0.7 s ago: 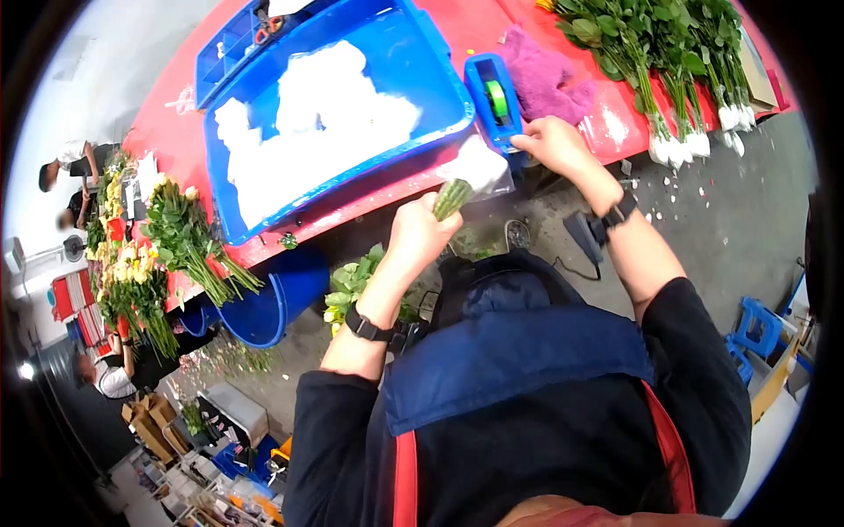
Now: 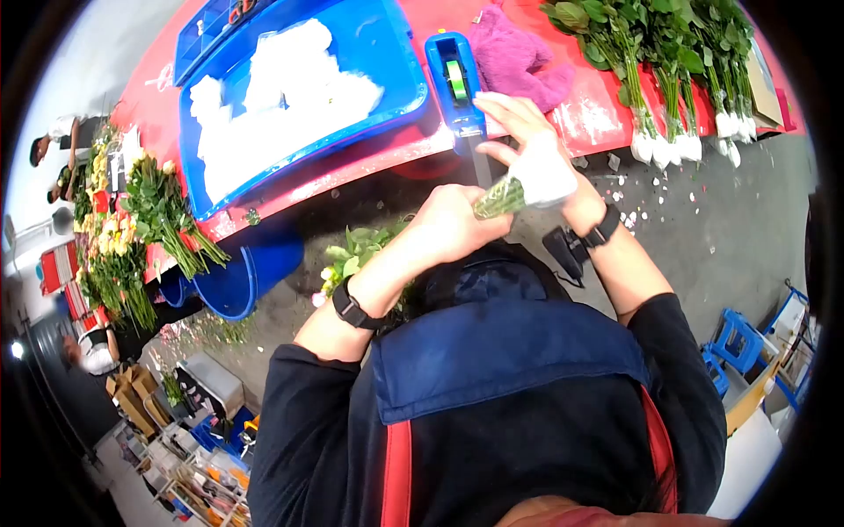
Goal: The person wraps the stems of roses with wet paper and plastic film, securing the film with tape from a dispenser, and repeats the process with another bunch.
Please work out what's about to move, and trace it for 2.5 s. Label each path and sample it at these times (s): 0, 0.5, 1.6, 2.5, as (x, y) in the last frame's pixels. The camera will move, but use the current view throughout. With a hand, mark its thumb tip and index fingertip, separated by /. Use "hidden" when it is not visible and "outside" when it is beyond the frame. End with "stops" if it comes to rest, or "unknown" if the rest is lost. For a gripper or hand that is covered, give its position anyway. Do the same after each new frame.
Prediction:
rose bunch with wrapped stem ends: (422, 240) (334, 218) (368, 173) (685, 58)
strip of clear tape: (481, 166) (426, 182) hidden hidden
left hand: (506, 223)/(490, 222) (410, 168)/(388, 165) (485, 155)/(475, 152) (320, 189)/(303, 176)
right hand: (487, 148)/(481, 105) (442, 209)/(444, 216) (533, 177)/(544, 129) (689, 105)/(699, 97)

